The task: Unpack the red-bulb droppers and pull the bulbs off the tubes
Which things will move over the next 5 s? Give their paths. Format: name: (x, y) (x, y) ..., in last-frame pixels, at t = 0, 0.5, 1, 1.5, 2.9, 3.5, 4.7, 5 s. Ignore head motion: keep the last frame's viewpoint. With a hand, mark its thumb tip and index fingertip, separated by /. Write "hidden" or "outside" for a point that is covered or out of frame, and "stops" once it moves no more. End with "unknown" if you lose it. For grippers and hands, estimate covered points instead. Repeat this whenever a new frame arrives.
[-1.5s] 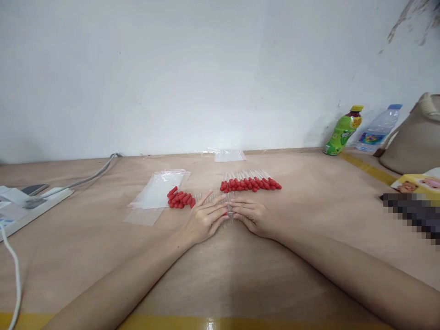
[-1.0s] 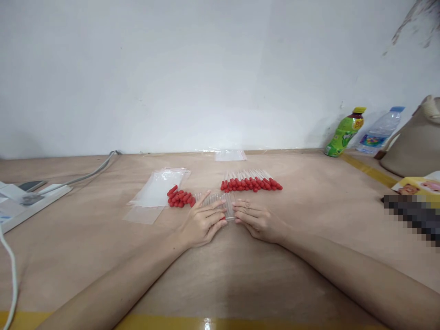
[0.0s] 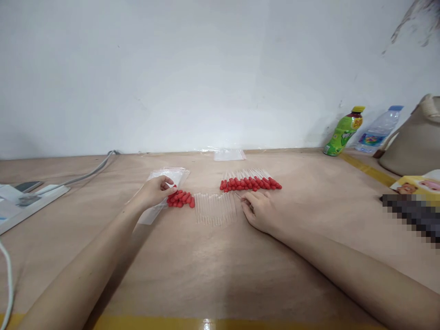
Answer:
red rubber bulb: (222, 186) (222, 186) (224, 184) (209, 199) (224, 222) hidden hidden hidden
clear dropper tube: (224, 176) (224, 176) (226, 174) (225, 189) (234, 222) (247, 195) hidden hidden
left hand: (178, 187)/(173, 185) (205, 183)/(203, 184) (224, 181)/(220, 185) (206, 203)/(206, 202) (224, 224)/(230, 221) (191, 189)/(194, 187) (225, 189)/(217, 189) (224, 187)/(216, 191)
right hand: (247, 203)/(243, 204) (232, 215)/(235, 207) (242, 201)/(241, 206) (243, 202)/(244, 183) (239, 225)/(233, 223) (253, 199)/(247, 196) (236, 211)/(238, 204) (236, 213)/(236, 204)

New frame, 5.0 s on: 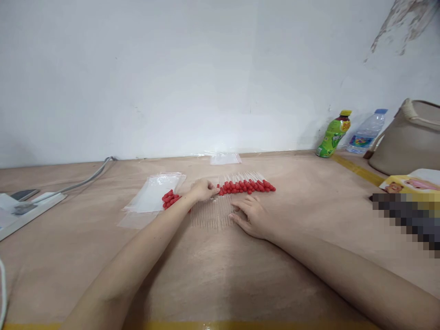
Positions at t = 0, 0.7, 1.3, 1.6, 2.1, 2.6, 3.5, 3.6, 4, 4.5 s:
red rubber bulb: (218, 187) (212, 215) (220, 219) (220, 221) (220, 225) (217, 228) (168, 195) hidden hidden hidden
clear dropper tube: hidden (229, 211) (229, 218) (229, 220) (229, 225) (229, 227) (237, 207) hidden hidden hidden
left hand: (220, 190)/(213, 195) (207, 217)/(207, 216) (223, 222)/(227, 216) (222, 223)/(227, 221) (221, 225)/(226, 226) (217, 230)/(222, 231) (173, 189)/(169, 189) (170, 185)/(167, 188) (217, 195)/(213, 194) (221, 190)/(216, 196)
right hand: (232, 216)/(231, 207) (235, 220)/(231, 208) (232, 220)/(230, 219) (231, 222)/(227, 222) (233, 226)/(229, 226) (239, 227)/(233, 224) (241, 204)/(239, 204) (239, 205)/(238, 204) (232, 217)/(234, 207) (233, 215)/(234, 204)

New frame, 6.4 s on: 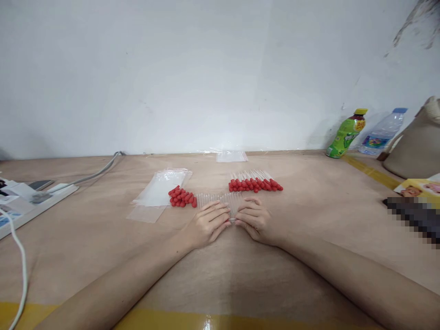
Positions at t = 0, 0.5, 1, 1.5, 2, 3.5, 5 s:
red rubber bulb: (228, 220) (226, 224) (205, 204) (188, 188) hidden hidden hidden
clear dropper tube: (234, 220) (235, 223) (253, 195) (256, 196) hidden hidden hidden
red rubber bulb: hidden (231, 186) (231, 186) (231, 186) (231, 186) (214, 200) (226, 222)
clear dropper tube: hidden hidden hidden hidden hidden (225, 188) (235, 221)
left hand: (228, 224)/(232, 219) (227, 225)/(230, 223) (184, 187)/(186, 185) (193, 188)/(190, 190) (190, 181)/(184, 189) (211, 204)/(209, 203) (226, 224)/(231, 222)
right hand: (238, 222)/(235, 223) (242, 225)/(238, 224) (262, 197)/(259, 196) (261, 197)/(258, 196) (252, 203)/(251, 202) (253, 200)/(252, 185) (244, 223)/(239, 222)

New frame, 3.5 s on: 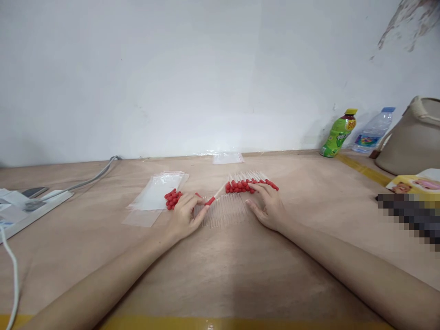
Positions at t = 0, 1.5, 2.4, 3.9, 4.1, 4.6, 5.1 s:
red rubber bulb: (210, 202) (223, 224) hidden hidden hidden hidden hidden
clear dropper tube: (221, 190) (232, 222) (250, 202) hidden hidden hidden hidden
red rubber bulb: (228, 188) (228, 188) (228, 188) (214, 190) (208, 203) (217, 215) (225, 220)
clear dropper tube: hidden hidden hidden (223, 175) (221, 189) (234, 214) (233, 219)
left hand: (207, 206)/(206, 206) (222, 226)/(228, 224) (199, 194)/(192, 200) (211, 194)/(209, 196) (204, 207)/(203, 207) (212, 219)/(212, 216) (227, 223)/(231, 218)
right hand: (249, 201)/(248, 186) (241, 224)/(235, 224) (256, 203)/(252, 204) (244, 207)/(241, 196) (246, 205)/(241, 195) (242, 220)/(237, 210) (237, 220)/(236, 221)

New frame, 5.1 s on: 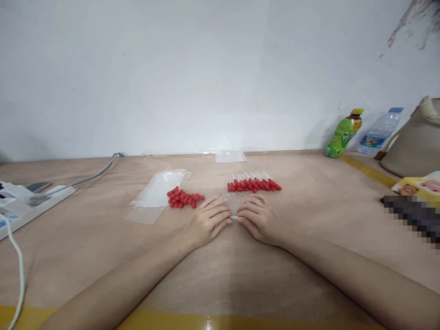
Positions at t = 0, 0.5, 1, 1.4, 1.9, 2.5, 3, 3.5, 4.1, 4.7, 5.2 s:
red rubber bulb: (228, 218) (229, 222) (228, 225) (227, 226) (184, 189) hidden hidden hidden hidden hidden hidden
clear dropper tube: (236, 217) (236, 222) (236, 224) (236, 226) (252, 197) (250, 204) hidden hidden hidden hidden hidden
red rubber bulb: hidden (229, 187) (229, 187) (229, 187) (229, 187) (229, 187) (229, 187) (229, 187) (228, 178) (221, 213) (229, 218)
clear dropper tube: hidden hidden hidden hidden hidden hidden hidden hidden (231, 167) (237, 212) (237, 218)
left hand: (229, 222)/(233, 216) (230, 224)/(233, 221) (228, 225)/(230, 225) (227, 227)/(227, 227) (186, 190)/(190, 182) (197, 200)/(200, 198) (198, 204)/(197, 191) (232, 190)/(224, 190) (228, 181)/(224, 188) (217, 215)/(214, 213) (230, 221)/(234, 216)
right hand: (240, 219)/(238, 219) (239, 223)/(237, 226) (243, 226)/(237, 227) (245, 228)/(238, 227) (259, 198)/(255, 196) (253, 204)/(252, 206) (244, 211)/(248, 206) (248, 206)/(249, 201) (250, 202)/(250, 192) (243, 218)/(238, 207) (240, 220)/(236, 217)

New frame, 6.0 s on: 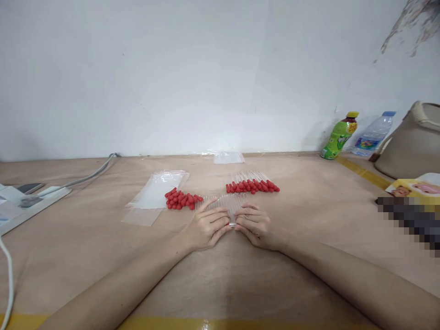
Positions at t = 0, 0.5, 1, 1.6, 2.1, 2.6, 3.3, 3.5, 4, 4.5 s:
red rubber bulb: (228, 225) (226, 226) (203, 209) (180, 192) hidden hidden hidden hidden hidden hidden
clear dropper tube: (234, 225) (235, 227) (252, 196) (249, 204) hidden hidden hidden hidden hidden hidden
red-bulb dropper: (229, 184) (229, 184) (229, 184) (229, 184) (229, 184) (229, 183) (224, 184) (223, 199) (235, 212) (236, 218)
left hand: (229, 226)/(232, 226) (228, 228)/(231, 228) (195, 192)/(200, 188) (191, 195)/(186, 196) (194, 184)/(190, 189) (237, 184)/(230, 189) (218, 196)/(215, 198) (208, 208)/(207, 209) (222, 216)/(223, 216) (231, 221)/(236, 215)
right hand: (239, 227)/(236, 229) (242, 229)/(237, 228) (259, 198)/(257, 196) (254, 204)/(252, 204) (252, 202)/(251, 202) (255, 198)/(252, 199) (253, 201)/(250, 196) (254, 200)/(251, 194) (242, 217)/(237, 210) (239, 220)/(236, 217)

